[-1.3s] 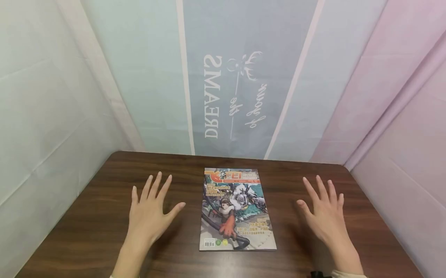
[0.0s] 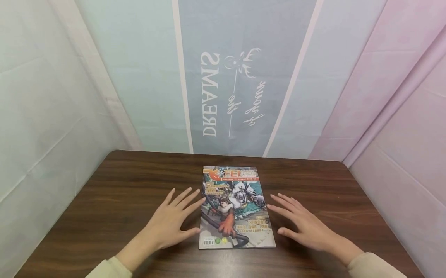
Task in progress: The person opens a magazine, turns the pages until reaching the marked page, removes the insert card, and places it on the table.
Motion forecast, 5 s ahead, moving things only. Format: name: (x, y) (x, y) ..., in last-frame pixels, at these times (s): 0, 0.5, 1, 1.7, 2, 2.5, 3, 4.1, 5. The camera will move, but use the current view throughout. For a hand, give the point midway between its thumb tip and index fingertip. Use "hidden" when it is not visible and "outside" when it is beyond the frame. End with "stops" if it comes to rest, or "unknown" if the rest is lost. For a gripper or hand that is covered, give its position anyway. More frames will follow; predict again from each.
illustrated magazine: (233, 205) (233, 205) (233, 205) (234, 205) (233, 205) (233, 204) (233, 204) (214, 203) (204, 206)
left hand: (206, 217) (211, 221) (212, 224) (235, 226) (251, 229) (265, 221) (250, 208) (166, 202) (139, 230)
right hand: (277, 221) (270, 232) (269, 234) (268, 233) (268, 226) (266, 216) (272, 210) (270, 232) (270, 234)

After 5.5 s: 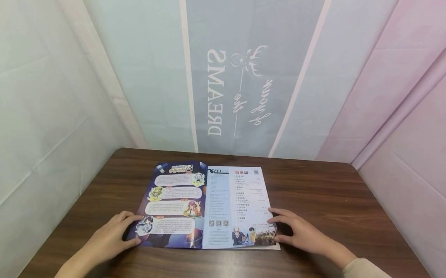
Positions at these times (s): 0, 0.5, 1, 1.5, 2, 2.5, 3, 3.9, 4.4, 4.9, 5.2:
left hand: (143, 233) (159, 228) (197, 224) (231, 216) (245, 210) (235, 200) (211, 198) (170, 209) (155, 218) (147, 230) (146, 231)
right hand: (273, 234) (274, 225) (270, 214) (259, 206) (248, 201) (251, 196) (258, 204) (270, 221) (275, 230) (275, 234) (274, 234)

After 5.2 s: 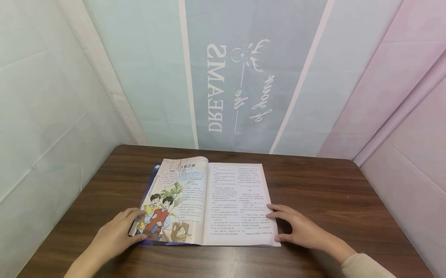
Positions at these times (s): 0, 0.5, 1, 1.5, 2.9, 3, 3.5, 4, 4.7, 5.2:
left hand: (147, 228) (149, 226) (163, 213) (189, 213) (227, 199) (222, 197) (189, 196) (164, 203) (151, 224) (147, 228)
right hand: (274, 231) (273, 226) (272, 218) (267, 209) (244, 191) (246, 190) (257, 198) (265, 209) (272, 223) (273, 230)

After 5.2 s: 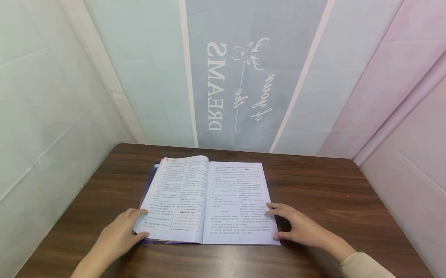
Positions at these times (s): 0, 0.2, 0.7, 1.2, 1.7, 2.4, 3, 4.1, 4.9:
left hand: (148, 227) (147, 225) (148, 227) (166, 215) (204, 215) (236, 210) (220, 199) (162, 203) (153, 220)
right hand: (273, 228) (273, 229) (271, 225) (269, 216) (262, 208) (244, 200) (250, 194) (270, 216) (274, 230)

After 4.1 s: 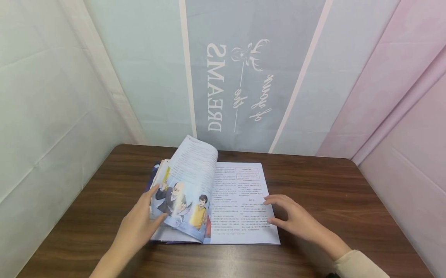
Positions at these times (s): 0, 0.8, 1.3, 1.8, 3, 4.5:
left hand: (162, 203) (154, 220) (150, 222) (151, 223) (207, 214) (220, 200)
right hand: (270, 215) (274, 229) (274, 231) (273, 227) (262, 203) (249, 191)

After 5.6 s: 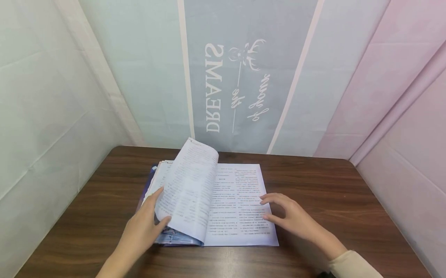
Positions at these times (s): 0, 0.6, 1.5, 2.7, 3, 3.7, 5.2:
left hand: (167, 205) (156, 219) (151, 225) (164, 222) (180, 220) (226, 216) (195, 203)
right hand: (267, 214) (271, 225) (273, 234) (269, 215) (267, 209) (250, 201) (255, 203)

